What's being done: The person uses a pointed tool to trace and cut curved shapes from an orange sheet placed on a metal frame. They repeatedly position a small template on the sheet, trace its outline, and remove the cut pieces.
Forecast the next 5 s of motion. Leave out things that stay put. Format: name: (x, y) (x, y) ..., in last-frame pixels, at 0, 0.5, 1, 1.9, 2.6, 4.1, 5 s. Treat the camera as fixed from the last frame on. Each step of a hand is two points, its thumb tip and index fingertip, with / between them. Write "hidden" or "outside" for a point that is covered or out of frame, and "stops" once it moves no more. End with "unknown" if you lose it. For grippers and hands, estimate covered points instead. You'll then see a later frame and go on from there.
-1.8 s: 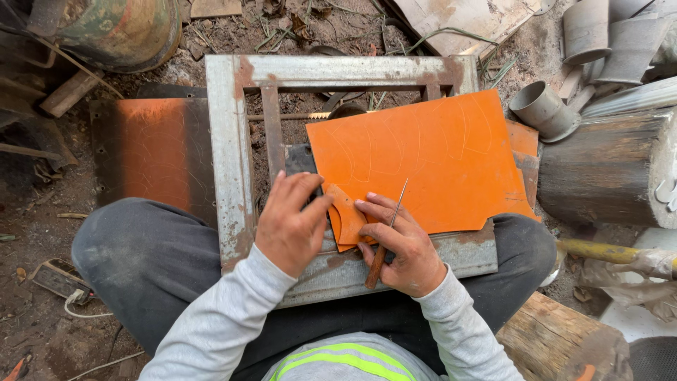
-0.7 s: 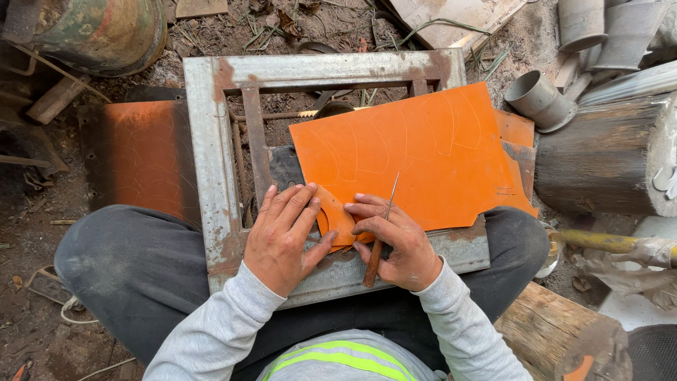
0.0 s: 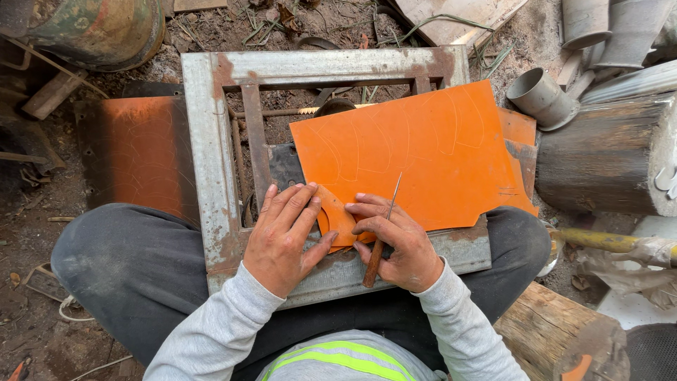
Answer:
left hand: (332, 237)/(317, 198) (331, 237)/(317, 199) (331, 234)/(317, 200) (335, 246)/(320, 217) (334, 241)/(320, 213) (309, 217)/(334, 187) (299, 180)/(300, 148)
right hand: (356, 249)/(359, 232) (356, 249)/(359, 232) (357, 248)/(359, 233) (362, 249)/(365, 240) (362, 244)/(364, 233) (339, 251)/(349, 225) (360, 238)/(360, 223)

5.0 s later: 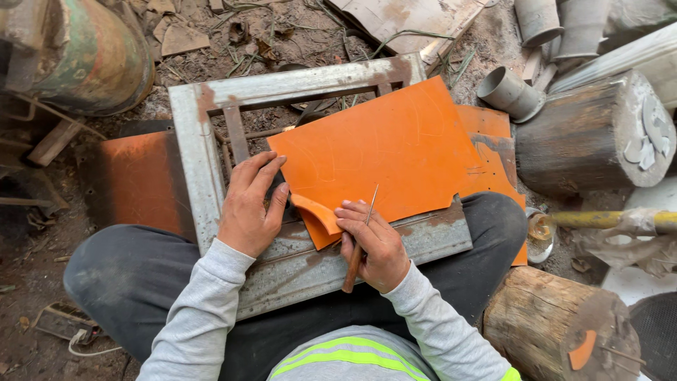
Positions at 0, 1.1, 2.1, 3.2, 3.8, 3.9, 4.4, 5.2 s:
wooden-handled awl: (360, 246) (361, 211) (348, 234) (347, 234) (350, 238) (350, 238) (350, 239) (353, 213)
left hand: (283, 186)/(281, 156) (268, 193)/(267, 169) (292, 210)/(289, 190) (298, 210)/(297, 199) (297, 208)/(296, 199) (296, 209)/(296, 198) (292, 207)/(293, 193) (315, 234)/(310, 207)
right hand: (344, 236)/(342, 221) (337, 204)/(347, 188) (321, 254)/(324, 214) (322, 256)/(324, 214) (329, 252)/(325, 219) (329, 251)/(325, 219) (328, 251)/(324, 218) (333, 196)/(339, 194)

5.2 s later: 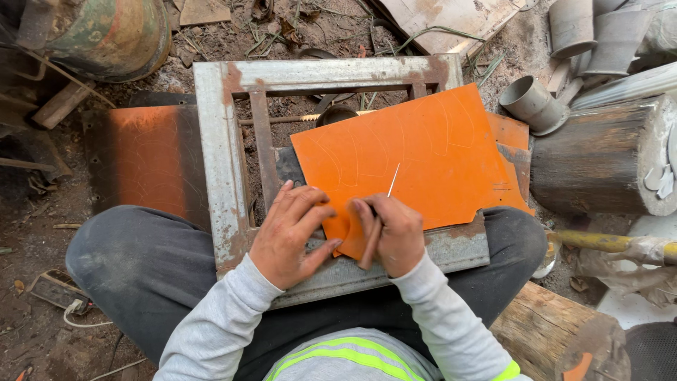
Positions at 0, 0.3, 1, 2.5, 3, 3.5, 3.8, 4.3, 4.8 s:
large orange sheet: (400, 166) (400, 166) (400, 166) (400, 166) (400, 166) (400, 163) (365, 156) (318, 167) (322, 166)
small curved orange template: (354, 226) (354, 225) (350, 222) (349, 219) (349, 219) (354, 219) (355, 224) (356, 222) (375, 223)
wooden-handled awl: (378, 224) (381, 247) (374, 258) (379, 259) (378, 256) (375, 244) (387, 239) (394, 245) (427, 239)
left hand: (335, 243)/(333, 214) (329, 234)/(329, 198) (321, 229)/(327, 205) (325, 243)/(328, 229) (324, 242)/(328, 227) (301, 149)/(306, 137) (274, 239)/(272, 219) (313, 249)/(311, 218) (331, 221)/(350, 191)
right hand: (359, 204)/(364, 203) (355, 253)/(360, 219) (350, 262)/(352, 235) (355, 257)/(355, 237) (347, 256)/(357, 226) (345, 246)/(361, 210) (360, 255)/(361, 213) (372, 252)/(374, 218) (405, 238)/(407, 214)

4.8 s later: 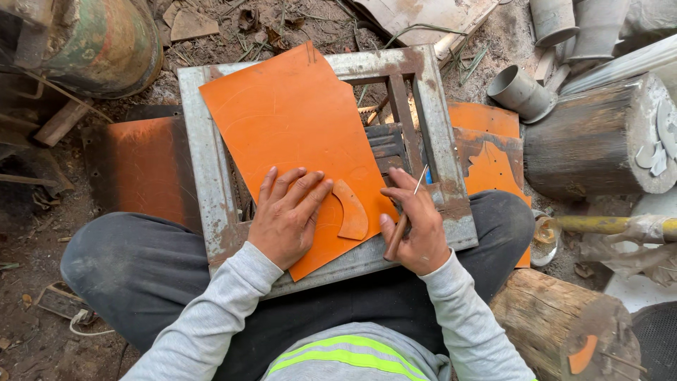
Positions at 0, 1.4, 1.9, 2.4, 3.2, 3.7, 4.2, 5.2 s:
small curved orange template: (352, 210) (346, 225) stops
wooden-handled awl: (403, 220) (374, 258) (377, 257) (380, 257) (378, 257) (378, 257) (377, 257) (390, 210)
left hand: (312, 211)/(327, 180) (308, 219)/(325, 202) (306, 220)/(325, 203) (306, 218)/(324, 203) (303, 218)/(323, 202) (305, 218)/(322, 204) (306, 219)/(323, 206) (343, 250)/(343, 239)
right hand: (383, 221)/(382, 198) (352, 261)/(348, 238) (358, 259)/(350, 239) (361, 256)/(355, 243) (359, 258)/(355, 243) (359, 257)/(355, 243) (359, 256)/(355, 243) (367, 199)/(360, 190)

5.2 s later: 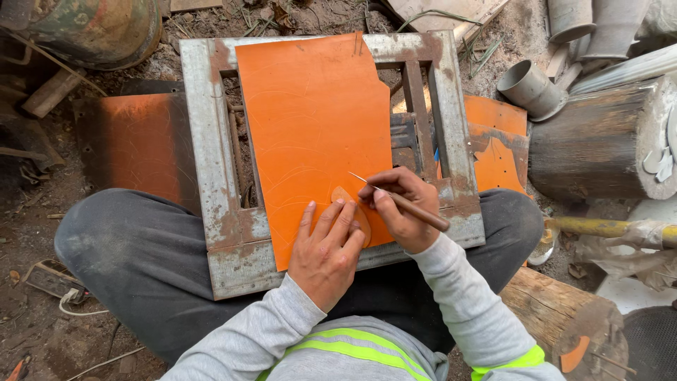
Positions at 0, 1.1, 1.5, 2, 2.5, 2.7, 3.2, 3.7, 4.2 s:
wooden-handled awl: (404, 204) (400, 200) (418, 239) (413, 294) (406, 301) (407, 309) (405, 280) (398, 276) (414, 270)
left hand: (353, 244)/(354, 232) (353, 241)/(354, 227) (350, 243)/(353, 230) (353, 242)/(356, 228) (355, 246)/(356, 233) (355, 244)/(357, 230) (347, 235)/(346, 234) (341, 237)/(348, 227) (338, 241)/(348, 228)
right hand: (381, 192)/(373, 182) (375, 188)/(366, 190) (398, 226)/(387, 225) (395, 271)/(386, 267) (391, 275)/(383, 272) (389, 288)/(381, 283) (376, 263)/(370, 261) (367, 259)/(362, 255) (392, 256)/(389, 254)

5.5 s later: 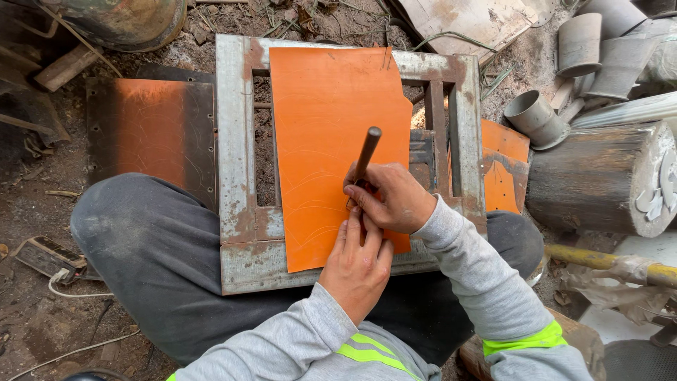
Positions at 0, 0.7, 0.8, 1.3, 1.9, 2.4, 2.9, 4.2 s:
small curved orange template: (352, 205) (359, 204) (361, 204) (376, 237) (360, 223) (358, 221) (360, 220) (373, 231)
wooden-handled awl: (364, 161) (388, 158) (398, 156) (434, 198) (379, 206) (376, 222) (387, 265) (419, 251)
left hand: (382, 258)/(375, 239) (379, 254)/(372, 238) (377, 251)/(376, 232) (369, 251)/(369, 196) (368, 252)/(354, 191) (366, 254)/(352, 190) (364, 252)/(358, 195) (345, 210)/(344, 170)
right hand: (349, 190)/(352, 184) (366, 178)/(368, 178) (371, 175)/(372, 177) (405, 215)/(402, 214) (364, 228)/(365, 224) (365, 231)/(367, 225) (366, 250)/(364, 235) (396, 238)/(405, 228)

